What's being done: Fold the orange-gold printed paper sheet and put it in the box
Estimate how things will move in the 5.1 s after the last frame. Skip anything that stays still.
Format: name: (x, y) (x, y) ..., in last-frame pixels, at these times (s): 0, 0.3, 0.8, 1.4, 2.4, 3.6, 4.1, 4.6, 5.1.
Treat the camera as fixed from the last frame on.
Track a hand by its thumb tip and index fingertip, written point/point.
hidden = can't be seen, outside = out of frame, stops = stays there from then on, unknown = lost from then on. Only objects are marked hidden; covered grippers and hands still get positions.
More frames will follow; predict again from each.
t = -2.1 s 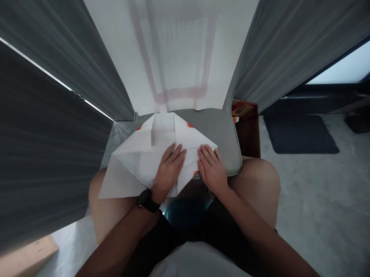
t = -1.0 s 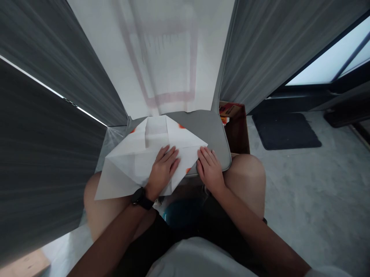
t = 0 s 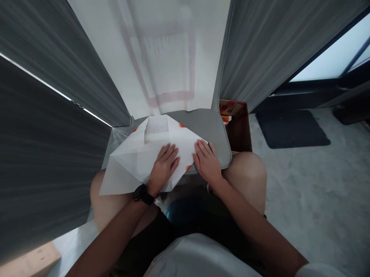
left hand: (179, 159)/(180, 149) (178, 159)/(179, 147) (177, 158)/(180, 147) (176, 159)/(179, 147) (190, 171)/(195, 162) (199, 216)/(197, 205) (193, 167)/(197, 171) (186, 165)/(190, 172) (182, 173)/(183, 179)
right hand: (193, 154)/(192, 143) (194, 154)/(192, 143) (194, 154)/(191, 144) (203, 143)/(203, 134) (196, 142)/(191, 137) stops

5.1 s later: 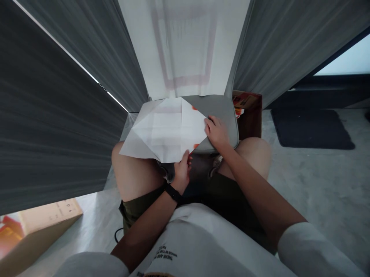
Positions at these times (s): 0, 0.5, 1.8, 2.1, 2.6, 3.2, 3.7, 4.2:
left hand: (190, 148)/(190, 155) (187, 157)/(188, 163) (190, 155)/(192, 162) (191, 156)/(193, 159) (189, 157)/(191, 161) (189, 157)/(191, 161) (192, 158)/(193, 163) (134, 167)/(132, 160)
right hand: (207, 125)/(203, 121) (206, 126)/(203, 121) (191, 159)/(187, 147) (204, 146)/(203, 133) (208, 136)/(210, 124) (220, 129)/(222, 119) (202, 138)/(199, 129) (206, 136)/(201, 129)

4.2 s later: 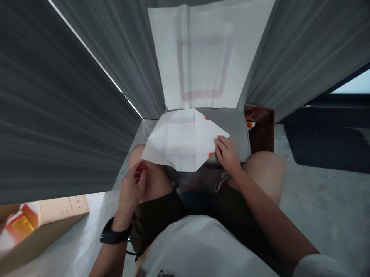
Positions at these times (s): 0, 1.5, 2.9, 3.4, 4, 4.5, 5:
folded white paper sheet with orange-gold print: (182, 139) (189, 137) (190, 140) (190, 138) (190, 137) (194, 144) (198, 145)
left hand: (148, 169)/(146, 163) (144, 132)/(141, 131) (152, 136)/(155, 140) (153, 135)/(154, 137) (155, 147)/(161, 135) (160, 153)/(163, 135) (165, 155)/(168, 137)
right hand: (217, 146)/(212, 139) (226, 143)/(222, 142) (222, 147)/(224, 145) (224, 151)/(222, 148) (220, 141)/(217, 133) (222, 163)/(224, 142) (227, 164)/(226, 149)

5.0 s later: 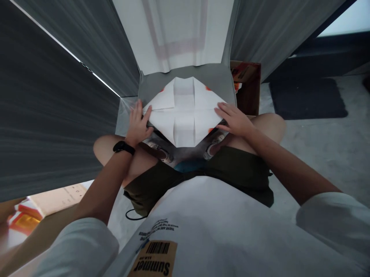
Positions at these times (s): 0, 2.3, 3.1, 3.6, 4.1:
folded white paper sheet with orange-gold print: (185, 111) (201, 110) (192, 114) (186, 113) (188, 113)
left hand: (152, 128)/(151, 107) (175, 81)/(171, 85) (170, 81)/(169, 70) (166, 146)/(168, 129) (160, 130)/(168, 124)
right hand: (215, 125)/(214, 110) (234, 126)/(228, 128) (209, 138)/(208, 143) (198, 140)/(197, 143) (207, 144)/(208, 138)

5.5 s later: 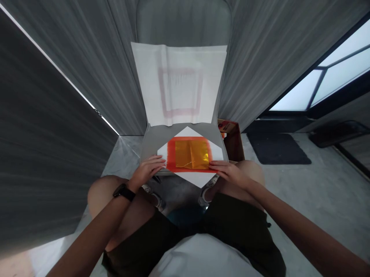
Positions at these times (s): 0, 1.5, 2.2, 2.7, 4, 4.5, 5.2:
folded white paper sheet with orange-gold print: (190, 155) (192, 159) (191, 145) (189, 144) (186, 141) (186, 144) (184, 144)
left hand: (162, 168)/(166, 166) (163, 171)/(171, 165) (165, 150)/(163, 153) (163, 147)/(161, 153) (160, 143)/(159, 149) (159, 144)/(157, 149) (158, 146)/(156, 147)
right hand: (216, 172)/(207, 168) (220, 167)/(211, 164) (214, 153)/(217, 158) (213, 146)/(220, 155) (219, 140)/(217, 149) (213, 148)/(217, 154) (203, 145)/(201, 142)

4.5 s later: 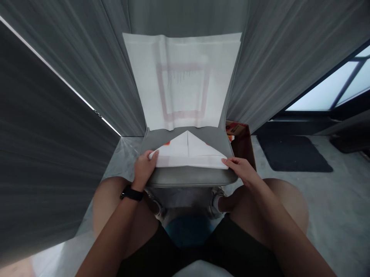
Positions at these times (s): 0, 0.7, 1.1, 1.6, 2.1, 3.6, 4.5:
left hand: (157, 151)/(156, 156) (156, 154)/(154, 154) (166, 143)/(164, 139) (180, 148)/(177, 145) (181, 141)/(178, 140) (183, 130)/(184, 133) (183, 125)/(184, 129)
right hand: (220, 159)/(224, 165) (208, 154)/(206, 149) (201, 155)/(201, 156) (187, 143)/(192, 142) (188, 137)/(186, 138) (188, 126)/(187, 131) (187, 126)/(186, 132)

